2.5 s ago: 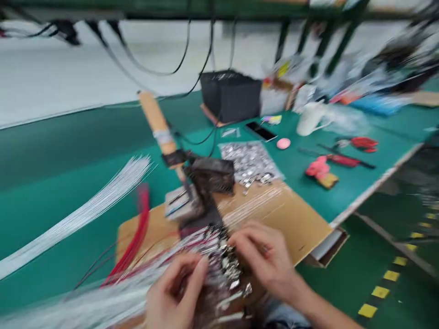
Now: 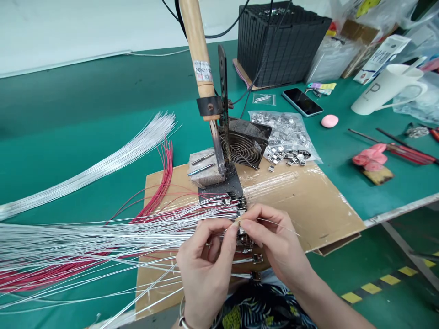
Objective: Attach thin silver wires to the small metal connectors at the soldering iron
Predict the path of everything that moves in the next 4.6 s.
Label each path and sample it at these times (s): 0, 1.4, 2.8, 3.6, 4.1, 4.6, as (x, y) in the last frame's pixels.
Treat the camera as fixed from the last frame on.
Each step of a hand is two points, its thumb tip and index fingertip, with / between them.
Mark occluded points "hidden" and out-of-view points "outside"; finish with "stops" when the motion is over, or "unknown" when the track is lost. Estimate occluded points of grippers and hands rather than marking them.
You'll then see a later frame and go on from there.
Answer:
long thin silver solder wire: (274, 223) (273, 226) (277, 224) (280, 215) (274, 221) (273, 226)
short thin silver wire lead: hidden (222, 224) (226, 234) (226, 237) (225, 235) (224, 233)
left hand: (233, 227)/(234, 233) (230, 221)/(229, 223) (236, 226)/(232, 230) (242, 232)/(239, 241) (236, 225)/(234, 230) (236, 222)/(233, 228)
right hand: (240, 222)/(242, 230) (236, 219)/(237, 227) (242, 224)/(241, 227) (244, 228)/(251, 235) (242, 222)/(243, 228) (241, 220)/(240, 225)

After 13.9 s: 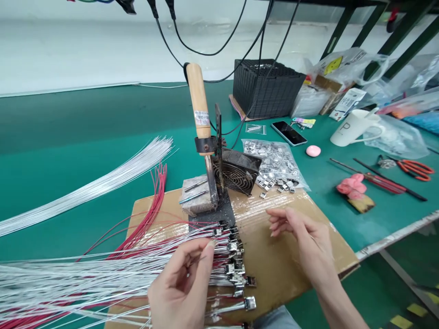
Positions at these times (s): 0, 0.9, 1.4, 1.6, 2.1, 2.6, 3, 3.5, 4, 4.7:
long thin silver solder wire: hidden (303, 226) (266, 239) (265, 240) (261, 242) (261, 242) (273, 250) (261, 247) (257, 240) (255, 230)
short thin silver wire lead: (208, 241) (199, 250) (205, 248) (207, 247) (210, 248) (212, 245) (210, 239) (208, 231) (204, 225) (201, 214)
small metal connector: hidden (263, 219) (226, 233) (225, 236) (223, 242) (223, 243) (223, 235) (219, 228) (217, 223) (215, 212)
left hand: (214, 248)/(209, 248) (210, 244)/(207, 248) (213, 245)/(212, 249) (214, 246)/(214, 250) (217, 247)/(217, 252) (217, 248)/(218, 252) (217, 239)/(217, 245) (217, 230)/(217, 232) (217, 220)/(216, 223) (215, 210)/(213, 212)
right hand: (285, 210)/(268, 213) (264, 215)/(261, 215) (232, 235)/(229, 234) (228, 237)/(225, 236) (226, 240)/(222, 241) (227, 238)/(222, 240) (250, 231)/(235, 226) (241, 234)/(244, 244) (234, 231)/(238, 238) (231, 220)/(236, 228)

